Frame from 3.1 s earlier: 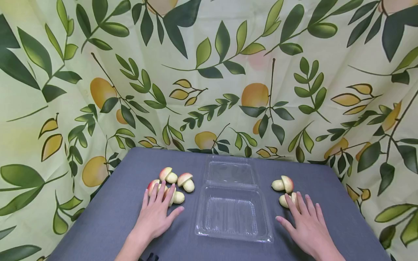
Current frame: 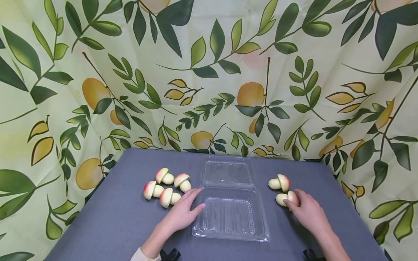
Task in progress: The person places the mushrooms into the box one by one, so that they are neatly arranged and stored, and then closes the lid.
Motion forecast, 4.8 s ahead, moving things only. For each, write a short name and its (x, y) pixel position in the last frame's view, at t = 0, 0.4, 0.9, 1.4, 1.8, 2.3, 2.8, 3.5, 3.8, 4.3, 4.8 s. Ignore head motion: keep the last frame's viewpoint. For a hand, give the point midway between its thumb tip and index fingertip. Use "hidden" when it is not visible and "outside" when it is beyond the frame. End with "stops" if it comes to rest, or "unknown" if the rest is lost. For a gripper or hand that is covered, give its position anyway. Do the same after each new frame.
red-capped toy mushroom: (287, 200) (287, 199) (284, 201) (279, 203) (278, 199) (272, 194) (259, 192) (243, 196) (236, 198) (225, 202) (218, 203)
right hand: (294, 197) (293, 197) (288, 199) (283, 200) (282, 196) (275, 190) (263, 187) (245, 192) (237, 194) (226, 198) (218, 200)

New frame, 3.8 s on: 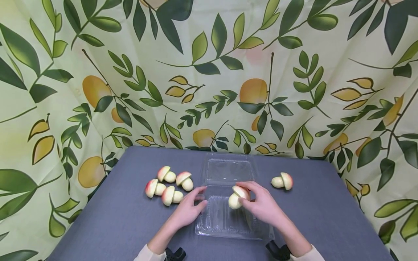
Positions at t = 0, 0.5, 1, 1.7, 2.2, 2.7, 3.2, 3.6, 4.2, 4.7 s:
red-capped toy mushroom: (238, 197) (228, 201) (220, 202) (214, 204) (212, 200) stops
right hand: (239, 193) (229, 196) (220, 198) (215, 200) (216, 198) (223, 200) (234, 201) (246, 198) (266, 189) (283, 179)

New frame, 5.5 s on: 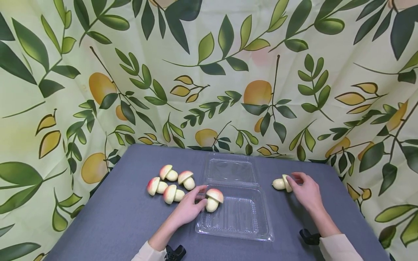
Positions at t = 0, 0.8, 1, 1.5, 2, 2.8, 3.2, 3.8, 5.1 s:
red-capped toy mushroom: (283, 183) (283, 183) (281, 184) (278, 189) (277, 192) (271, 189) (262, 189) (250, 194) (231, 203)
right hand: (294, 177) (289, 180) (286, 180) (281, 184) (279, 187) (273, 182) (264, 183) (250, 189) (231, 199)

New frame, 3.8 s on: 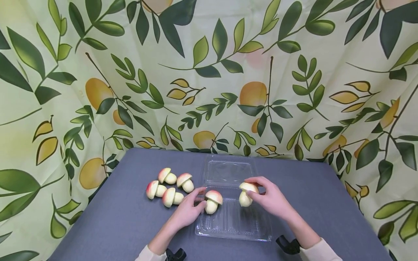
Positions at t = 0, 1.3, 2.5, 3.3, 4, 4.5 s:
red-capped toy mushroom: (248, 194) (230, 204) stops
left hand: (208, 197) (208, 197) (208, 196) (207, 196) (206, 195) (199, 193)
right hand: (248, 189) (230, 200) (247, 197) (261, 198) (259, 202) (259, 202)

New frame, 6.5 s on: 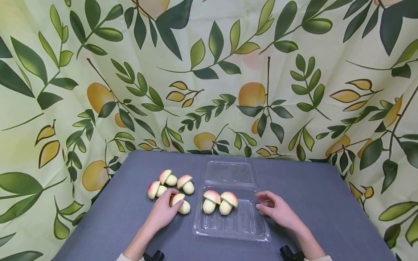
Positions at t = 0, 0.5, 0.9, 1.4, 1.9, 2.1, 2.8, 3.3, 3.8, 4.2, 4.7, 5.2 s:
red-capped toy mushroom: (180, 204) (183, 202) (187, 199) (199, 198) (216, 203) (222, 204) (238, 205) (247, 203) (251, 204) (249, 205) (248, 206) (246, 205)
left hand: (182, 199) (184, 196) (189, 194) (203, 194) (222, 199) (227, 199) (244, 200) (253, 199) (258, 202) (257, 203) (253, 200) (244, 199)

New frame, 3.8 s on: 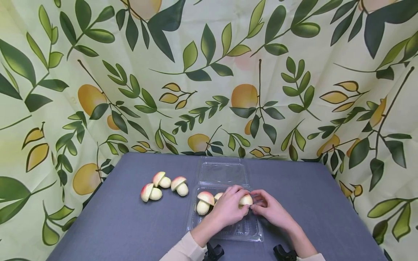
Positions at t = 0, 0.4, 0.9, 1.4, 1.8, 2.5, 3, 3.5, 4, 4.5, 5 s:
left hand: (251, 202) (250, 203) (246, 200) (238, 200) (225, 196) (192, 183) (180, 183) (182, 181) (187, 182) (188, 187) (188, 186)

